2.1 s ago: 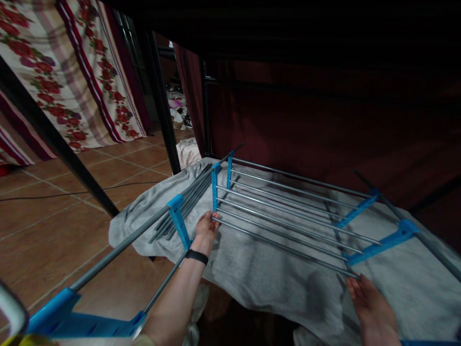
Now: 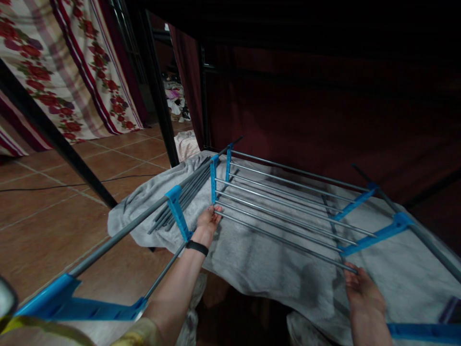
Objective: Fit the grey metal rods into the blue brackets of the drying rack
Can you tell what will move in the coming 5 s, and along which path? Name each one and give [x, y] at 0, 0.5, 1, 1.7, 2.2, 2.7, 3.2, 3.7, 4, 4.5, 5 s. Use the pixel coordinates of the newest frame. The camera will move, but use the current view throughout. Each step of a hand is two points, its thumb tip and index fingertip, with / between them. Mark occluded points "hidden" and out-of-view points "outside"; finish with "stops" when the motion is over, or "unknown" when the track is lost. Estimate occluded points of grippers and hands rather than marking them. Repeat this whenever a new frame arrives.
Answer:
left hand: [214, 209]/[214, 207] [218, 209]/[217, 207] [219, 210]/[218, 208] [222, 210]/[220, 209] [224, 210]/[222, 210] [225, 212]/[223, 211] [225, 211]/[223, 210] [228, 212]/[227, 211] stops

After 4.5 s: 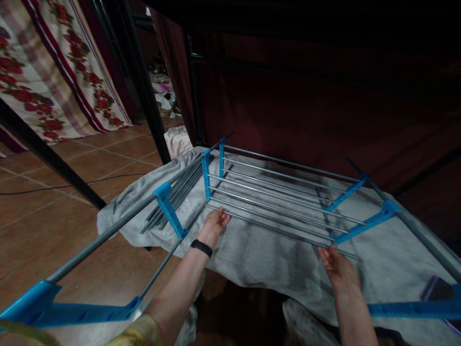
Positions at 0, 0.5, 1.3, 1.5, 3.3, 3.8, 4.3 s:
grey metal rod: [279, 231] [275, 229] [258, 222] [257, 222] [277, 230] [283, 233] [285, 232]

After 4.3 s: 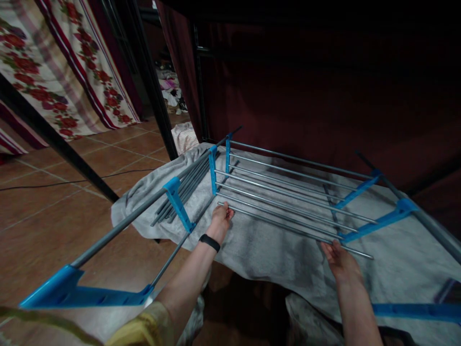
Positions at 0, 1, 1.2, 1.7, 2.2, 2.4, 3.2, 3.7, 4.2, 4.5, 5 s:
left hand: [228, 203]/[225, 205] [226, 205]/[222, 202] [227, 205]/[221, 201] [227, 206]/[221, 200] [229, 209]/[226, 199] [228, 209]/[226, 203] [241, 217]/[246, 220] [243, 219]/[251, 222] [253, 223]/[253, 221] [250, 221]/[251, 221] [250, 220]/[251, 219]

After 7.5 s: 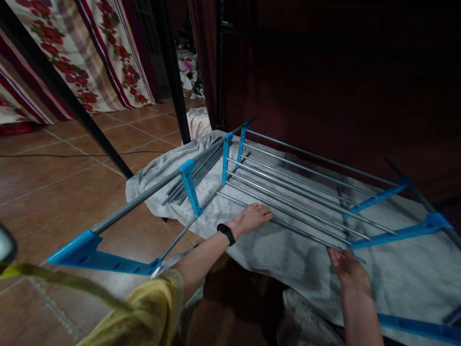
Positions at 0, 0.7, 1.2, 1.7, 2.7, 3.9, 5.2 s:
grey metal rod: [285, 225] [281, 222] [279, 219] [271, 210] [283, 212] [274, 196] [259, 177]
left hand: [266, 218]/[268, 220] [266, 217]/[269, 218] [268, 217]/[270, 215] [257, 205]/[259, 207] [238, 182]/[230, 171] [260, 178]/[246, 162] [275, 186]/[264, 167]
right hand: [344, 252]/[347, 252] [343, 256]/[347, 249] [343, 255]/[348, 251] [345, 250]/[353, 249] [354, 258]/[362, 259] [336, 251]/[341, 250] [312, 238]/[309, 234]

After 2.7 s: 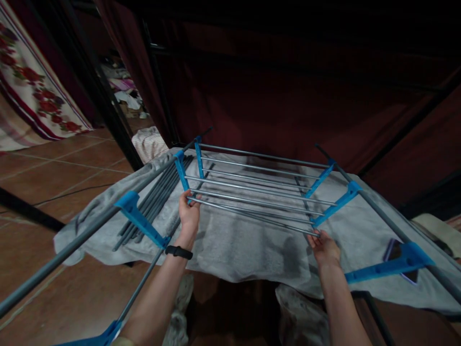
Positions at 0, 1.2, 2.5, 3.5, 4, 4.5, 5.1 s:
grey metal rod: [252, 215] [239, 203] [221, 188] [215, 154] [234, 127] [306, 159] [268, 212]
left hand: [201, 199]/[192, 190] [218, 191]/[202, 178] [234, 194]/[221, 178] [251, 207]/[247, 192] [241, 201]/[239, 185] [237, 207]/[247, 193] [221, 218]/[238, 210]
right hand: [318, 236]/[324, 234] [304, 234]/[307, 232] [283, 230]/[281, 227] [257, 231]/[255, 229] [264, 231]/[260, 226] [272, 223]/[271, 223] [285, 224]/[285, 220]

